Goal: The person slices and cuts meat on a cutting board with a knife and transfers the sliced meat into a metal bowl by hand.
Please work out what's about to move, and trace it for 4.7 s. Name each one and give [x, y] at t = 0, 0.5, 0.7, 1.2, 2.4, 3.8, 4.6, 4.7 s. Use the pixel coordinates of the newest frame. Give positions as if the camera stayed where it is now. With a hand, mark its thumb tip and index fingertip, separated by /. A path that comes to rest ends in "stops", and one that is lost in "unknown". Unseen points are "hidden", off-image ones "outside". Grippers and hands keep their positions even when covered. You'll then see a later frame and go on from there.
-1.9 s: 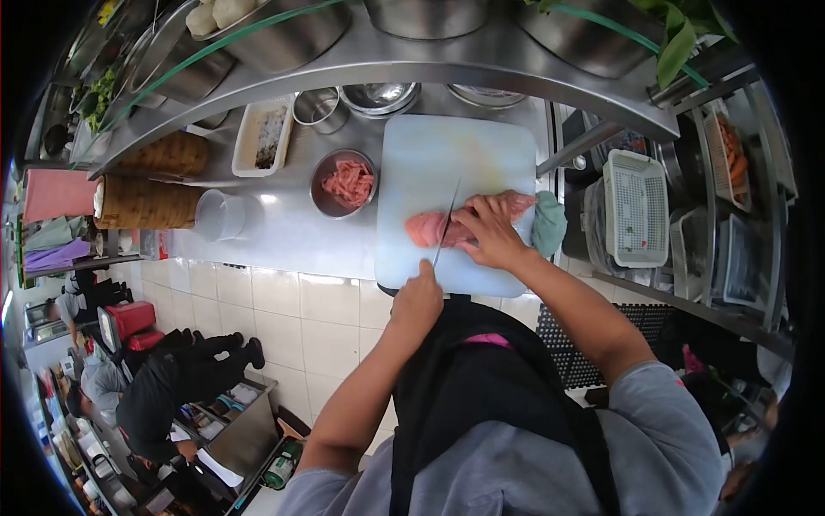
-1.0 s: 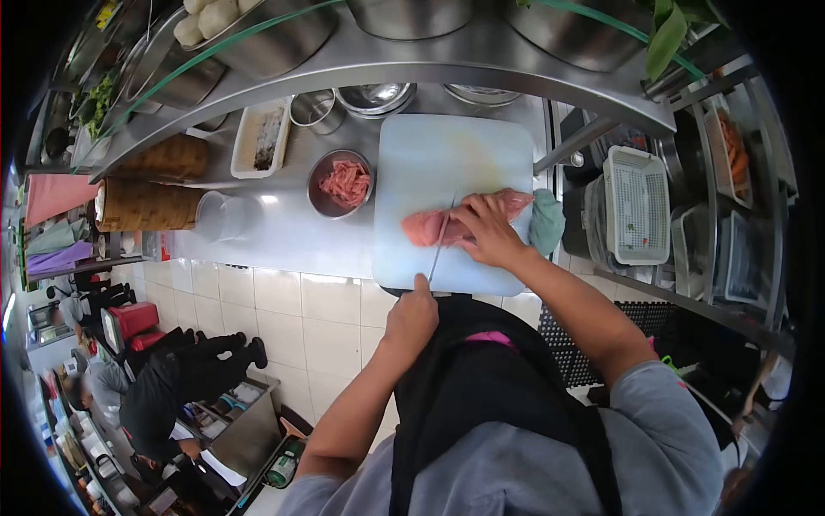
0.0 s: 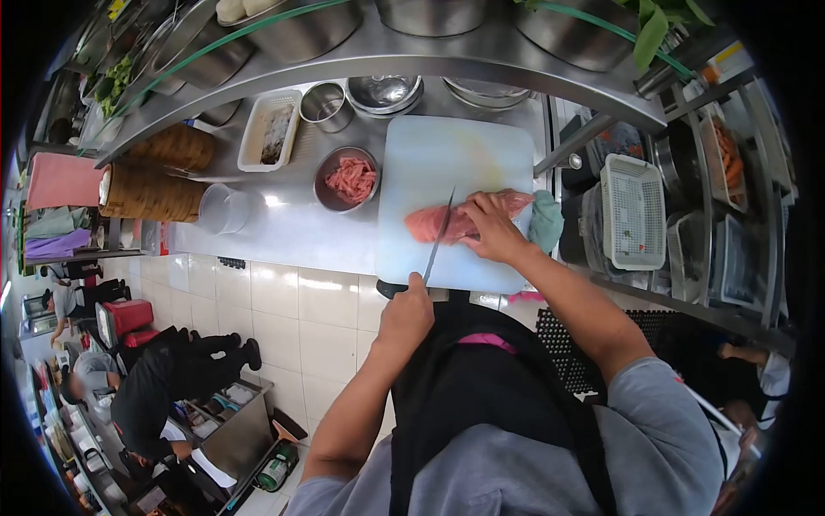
kitchen knife: [437, 243] [451, 220] [446, 231] [443, 246] [447, 247] [456, 227] [452, 245] [455, 240]
left hand: [424, 291]/[414, 284] [439, 261]/[432, 255] [436, 275]/[428, 266] [426, 291]/[417, 284] [430, 293]/[420, 286] [445, 271]/[436, 263] [434, 289]/[426, 283] [438, 285]/[431, 277]

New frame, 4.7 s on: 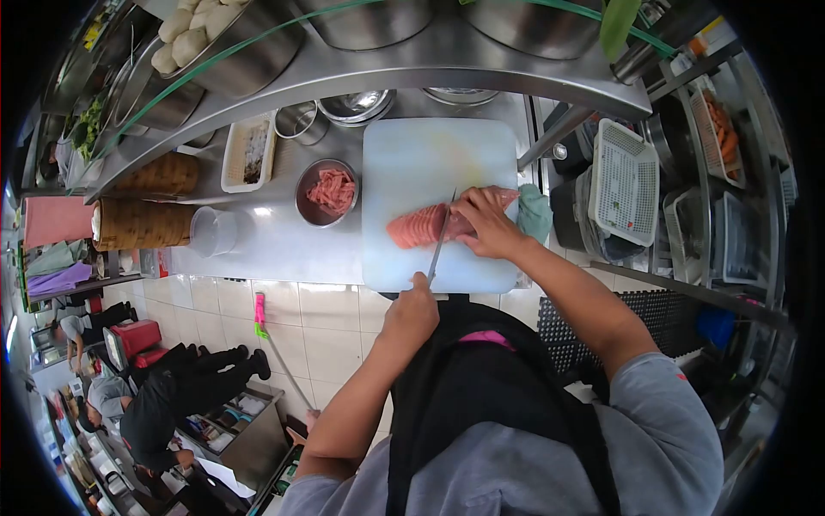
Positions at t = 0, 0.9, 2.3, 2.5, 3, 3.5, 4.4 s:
kitchen knife: [438, 245] [438, 251] [357, 251] [353, 259] [365, 266] [357, 271] [383, 262]
large chunk of raw meat: [483, 209] [486, 211] [485, 167] stops
left hand: [425, 292]/[418, 285] [422, 299]/[414, 294] [366, 299]/[360, 298] [365, 306]/[359, 309] [369, 313]/[363, 313] [364, 311]/[356, 314] [380, 304]/[372, 298]
right hand: [463, 235]/[455, 207] [464, 235]/[458, 204] [442, 234]/[432, 217] [415, 298]/[411, 286] [425, 252]/[419, 227] [397, 244]/[383, 218] [401, 236]/[393, 225]

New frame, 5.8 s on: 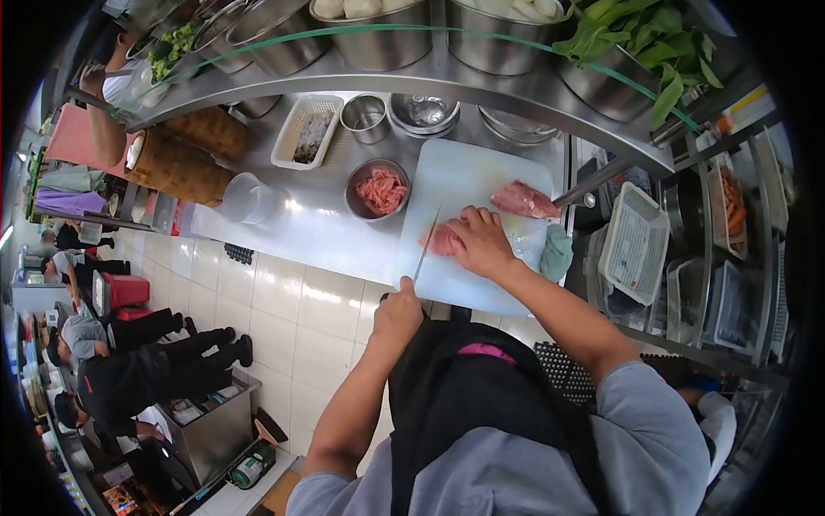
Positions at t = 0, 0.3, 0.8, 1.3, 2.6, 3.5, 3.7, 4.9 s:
kitchen knife: [423, 254] [426, 263] [429, 256] [431, 244] [434, 251] [437, 257] [442, 247] [440, 258]
left hand: [410, 293]/[403, 288] [413, 306]/[407, 298] [417, 296]/[412, 289] [415, 287]/[410, 279] [418, 288]/[411, 282] [423, 292]/[416, 288] [429, 283]/[423, 276] [423, 294]/[416, 290]
right hand: [456, 237]/[449, 222] [461, 244]/[445, 229] [462, 243]/[446, 231] [461, 241]/[447, 227] [462, 241]/[454, 227] [460, 250]/[457, 228] [461, 247]/[459, 227] [465, 253]/[461, 227]

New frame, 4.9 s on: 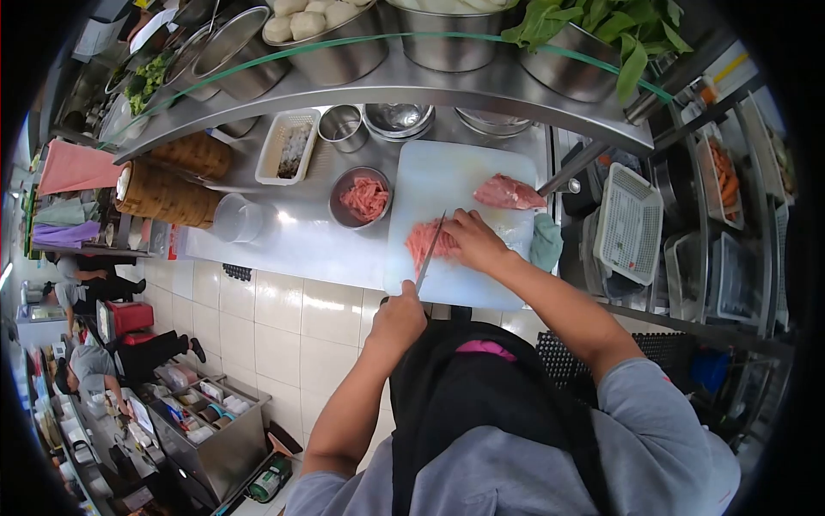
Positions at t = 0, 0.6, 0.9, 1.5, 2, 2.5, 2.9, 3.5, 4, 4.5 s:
kitchen knife: [427, 259] [431, 258] [432, 251] [436, 252] [437, 249] [440, 249] [431, 255] [439, 248] stops
left hand: [413, 296]/[405, 292] [420, 294]/[414, 289] [414, 287]/[408, 281] [425, 290]/[418, 282] [427, 286]/[423, 277] [429, 286]/[425, 274] [424, 294]/[413, 270] [430, 287]/[424, 280] [433, 282]/[427, 276] [434, 281]/[428, 274]

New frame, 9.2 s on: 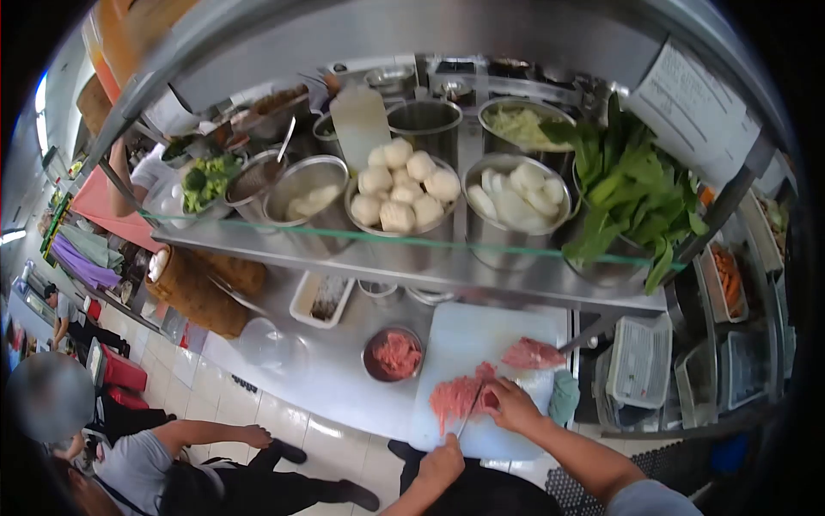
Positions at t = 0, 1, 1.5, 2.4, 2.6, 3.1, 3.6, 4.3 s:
bunch of raw meat slices: [460, 396] [461, 394] [459, 395] [459, 395] [460, 393] [458, 395] [441, 392] [446, 392]
right hand: [489, 403]/[488, 383] [487, 406]/[488, 385] [487, 402]/[487, 380] [492, 408]/[494, 388] [495, 407]/[496, 390] [498, 376]/[496, 367] [487, 379]/[480, 375] [501, 406]/[498, 398]

